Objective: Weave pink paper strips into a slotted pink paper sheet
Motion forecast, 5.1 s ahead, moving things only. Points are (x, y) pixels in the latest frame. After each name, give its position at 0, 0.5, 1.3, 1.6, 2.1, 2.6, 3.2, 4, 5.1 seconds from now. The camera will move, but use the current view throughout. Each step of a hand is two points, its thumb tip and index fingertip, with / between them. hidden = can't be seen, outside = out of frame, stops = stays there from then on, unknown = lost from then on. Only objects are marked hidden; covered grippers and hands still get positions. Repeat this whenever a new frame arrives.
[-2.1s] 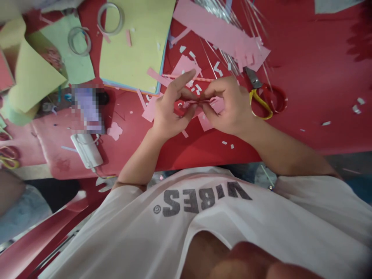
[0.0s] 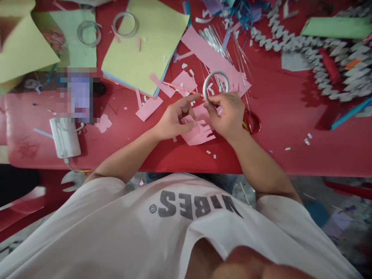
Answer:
pink woven paper sheet: (199, 130) (198, 134) (200, 131) (202, 133) (203, 131) (200, 130) (194, 136) (199, 131) (201, 141)
white tape roll: (216, 88) (218, 90) (200, 108) (202, 107) (213, 99) (213, 103) (208, 105) (214, 96) (211, 97)
left hand: (199, 126)/(200, 94) (195, 132)/(207, 104) (196, 122)/(199, 116) (197, 123)/(198, 118) (198, 122)/(202, 112) (196, 115)/(196, 114) (197, 122)/(196, 120) (199, 119)/(201, 103) (200, 126)/(205, 109)
right hand: (208, 105)/(208, 102) (206, 109)/(206, 106) (198, 118)/(199, 113) (198, 120)/(205, 120) (202, 112)/(207, 114) (199, 120)/(200, 118) (198, 125)/(200, 123) (204, 116)/(205, 109) (207, 118)/(212, 123)

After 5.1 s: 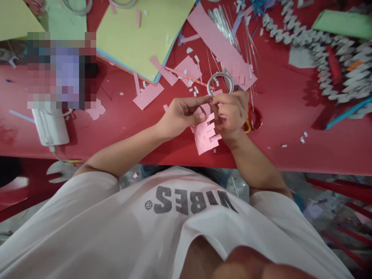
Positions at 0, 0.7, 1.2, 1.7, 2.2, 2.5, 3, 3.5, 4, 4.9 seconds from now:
pink woven paper sheet: (206, 133) (201, 127) (202, 127) (206, 134) (207, 133) (206, 131) (205, 132) (204, 130) (201, 123) (208, 125)
left hand: (208, 117)/(213, 98) (204, 107)/(212, 86) (205, 108)/(214, 93) (210, 117)/(217, 96) (211, 116)/(217, 96) (210, 115)/(216, 97) (210, 114)/(214, 97) (208, 111)/(212, 102) (204, 103)/(207, 98) (204, 112)/(206, 93)
right hand: (214, 109)/(217, 115) (211, 102)/(216, 98) (220, 95)/(215, 98) (222, 102)/(222, 108) (219, 104)/(218, 105) (220, 103)/(218, 104) (217, 104)/(215, 106) (216, 104)/(215, 106) (214, 97)/(214, 94) (213, 98)/(212, 100)

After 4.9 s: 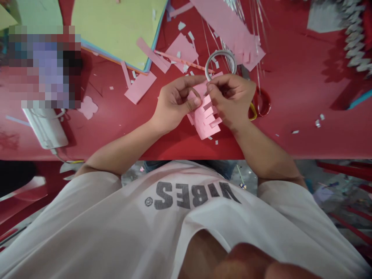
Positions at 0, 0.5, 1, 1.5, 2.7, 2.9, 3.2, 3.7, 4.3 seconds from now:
pink woven paper sheet: (205, 117) (192, 94) (194, 96) (204, 98) (200, 96) (200, 96) (199, 97) stops
left hand: (199, 103)/(201, 79) (188, 84)/(186, 73) (190, 88)/(189, 74) (191, 93)/(195, 82) (196, 100)/(198, 82) (197, 101)/(196, 81) (199, 101)/(200, 90) (199, 101)/(201, 96) (196, 97)/(198, 95)
right hand: (209, 84)/(209, 86) (213, 90)/(211, 85) (209, 96)/(204, 92) (203, 103)/(200, 90) (201, 99)/(201, 96) stops

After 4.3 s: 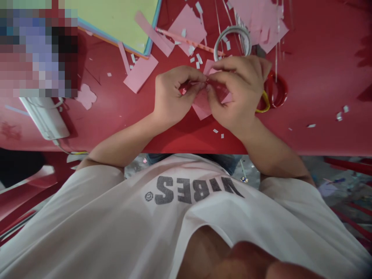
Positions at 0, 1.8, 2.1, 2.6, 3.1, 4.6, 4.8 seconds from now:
left hand: (203, 83)/(206, 81) (208, 91)/(208, 77) (208, 91)/(211, 78) (204, 88)/(208, 78) (203, 93)/(209, 74) (199, 78)/(200, 58) (195, 80)/(198, 56)

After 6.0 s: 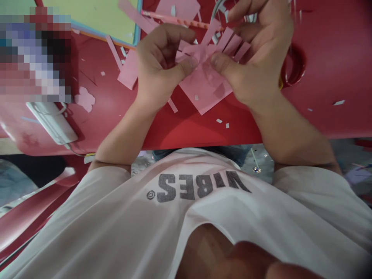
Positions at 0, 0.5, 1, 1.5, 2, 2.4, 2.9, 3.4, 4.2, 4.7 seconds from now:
pink woven paper sheet: (208, 57) (206, 62) (210, 52) (210, 41) (198, 55) (200, 58) (201, 51) (198, 43) (202, 51) (202, 46)
left hand: (197, 79)/(196, 43) (197, 70)/(193, 45) (194, 86)/(191, 20) (196, 49)/(189, 58) (195, 54)/(192, 46) (197, 67)/(192, 44) (198, 66)/(191, 36) (192, 55)/(190, 41) (204, 69)/(193, 49) (200, 62)/(200, 56)
right hand: (216, 62)/(233, 14) (210, 69)/(219, 32) (221, 51)/(233, 19) (228, 43)/(254, 5) (205, 68)/(214, 39) (210, 66)/(223, 26) (212, 61)/(224, 28) (220, 49)/(218, 53) (214, 65)/(224, 29) (212, 61)/(224, 27)

